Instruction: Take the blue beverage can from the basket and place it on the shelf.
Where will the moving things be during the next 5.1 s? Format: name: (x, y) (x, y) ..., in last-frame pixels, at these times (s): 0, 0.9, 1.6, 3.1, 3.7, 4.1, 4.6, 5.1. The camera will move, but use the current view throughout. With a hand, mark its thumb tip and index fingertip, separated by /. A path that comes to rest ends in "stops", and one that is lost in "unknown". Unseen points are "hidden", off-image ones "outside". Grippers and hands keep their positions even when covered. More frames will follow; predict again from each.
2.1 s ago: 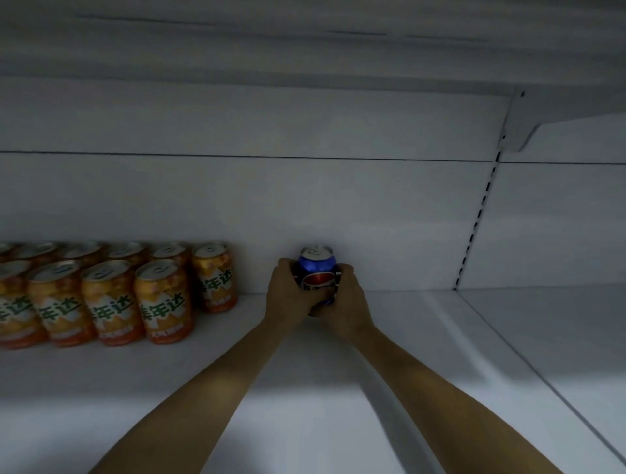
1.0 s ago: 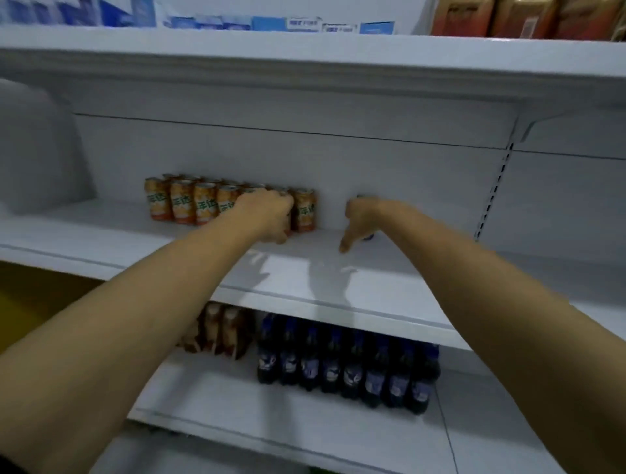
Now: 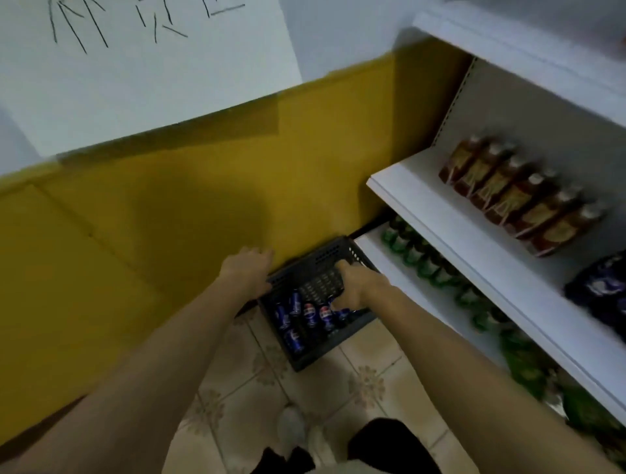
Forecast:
blue Pepsi can: (294, 341) (294, 341) (296, 330) outside outside outside outside outside
left hand: (270, 280)/(268, 254) (293, 326)/(301, 320) (289, 334)/(303, 325) outside outside outside outside outside
right hand: (329, 307)/(337, 263) (300, 332)/(310, 322) (295, 339)/(307, 325) outside outside outside outside outside

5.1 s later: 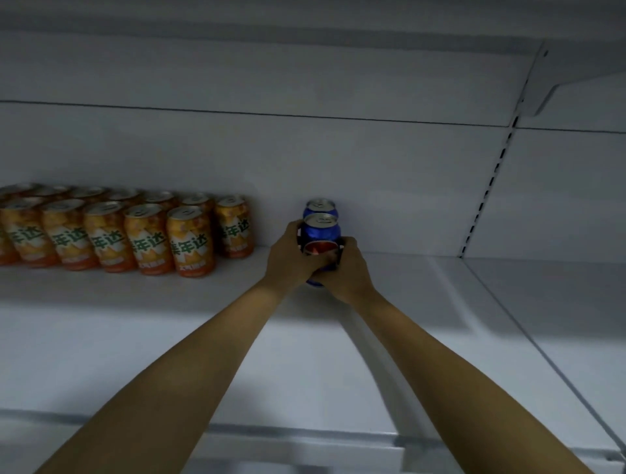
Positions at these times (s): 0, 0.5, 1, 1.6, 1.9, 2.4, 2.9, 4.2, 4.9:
left hand: (334, 257)/(308, 224) (144, 255)/(135, 212) unknown
right hand: (307, 276)/(333, 244) (214, 265)/(234, 197) outside outside outside outside outside unknown

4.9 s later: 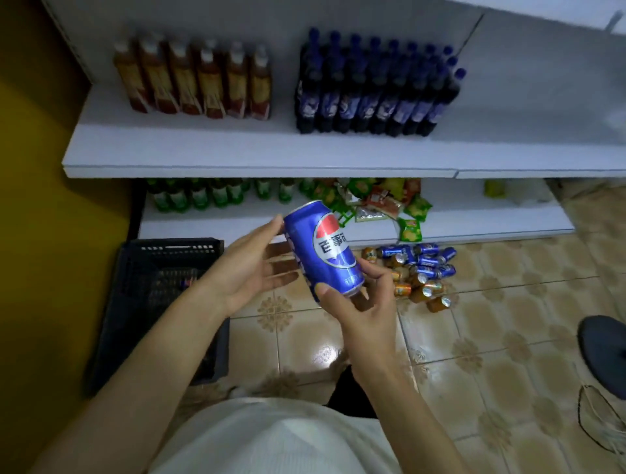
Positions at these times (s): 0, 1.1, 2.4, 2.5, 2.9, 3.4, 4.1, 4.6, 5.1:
blue Pepsi can: (324, 250) outside outside outside outside stops
left hand: (289, 218)/(303, 231) outside outside outside outside (441, 43)/outside (226, 341)/(190, 331) (156, 356)/(133, 353) (170, 331)/(164, 329)
right hand: (314, 289)/(350, 261) outside outside outside outside (480, 53)/(470, 4) (270, 308)/(242, 271) (198, 327)/(198, 304) (187, 326)/(185, 330)

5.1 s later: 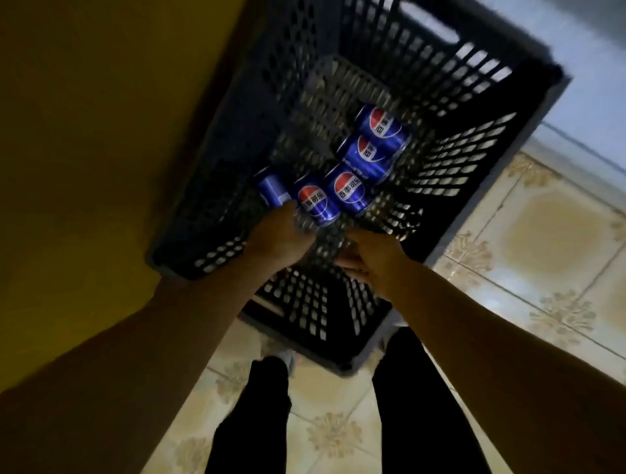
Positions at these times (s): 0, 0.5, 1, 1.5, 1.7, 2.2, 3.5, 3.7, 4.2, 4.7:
left hand: (311, 230)/(302, 210) (313, 190)/(302, 181) unknown
right hand: (344, 239)/(335, 237) (324, 210)/(322, 215) unknown

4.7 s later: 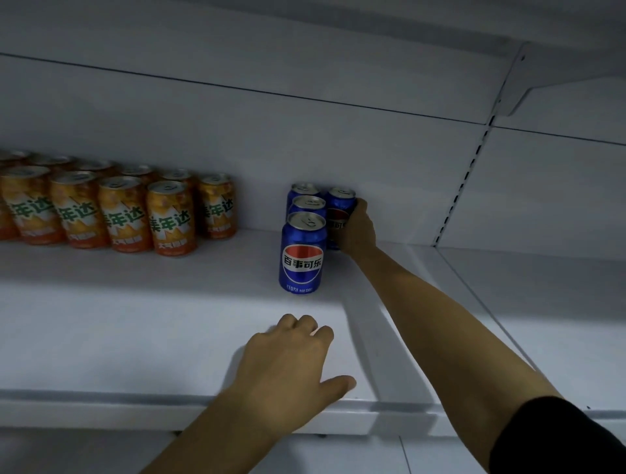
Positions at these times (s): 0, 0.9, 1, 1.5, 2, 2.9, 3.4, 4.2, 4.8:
left hand: (357, 367)/(337, 323) outside outside unknown
right hand: (319, 224)/(349, 204) outside outside unknown

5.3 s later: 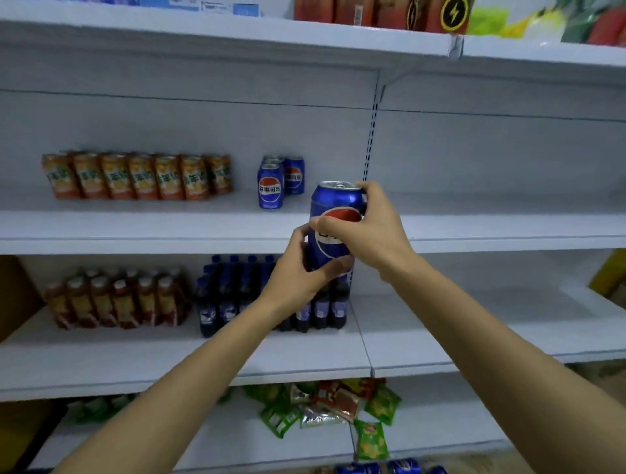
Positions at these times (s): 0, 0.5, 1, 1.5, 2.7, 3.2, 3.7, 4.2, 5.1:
blue Pepsi can: (335, 226) (306, 181) (294, 175) (294, 174) (264, 198) hidden hidden hidden hidden
left hand: (351, 261)/(325, 225) (296, 254)/(295, 219) (293, 232)/(290, 220) (294, 225)/(288, 218) outside outside outside outside outside
right hand: (311, 219)/(344, 185) (294, 181)/(314, 163) (285, 182)/(305, 167) (285, 187)/(305, 174) (28, 417)/(60, 351) outside outside outside outside

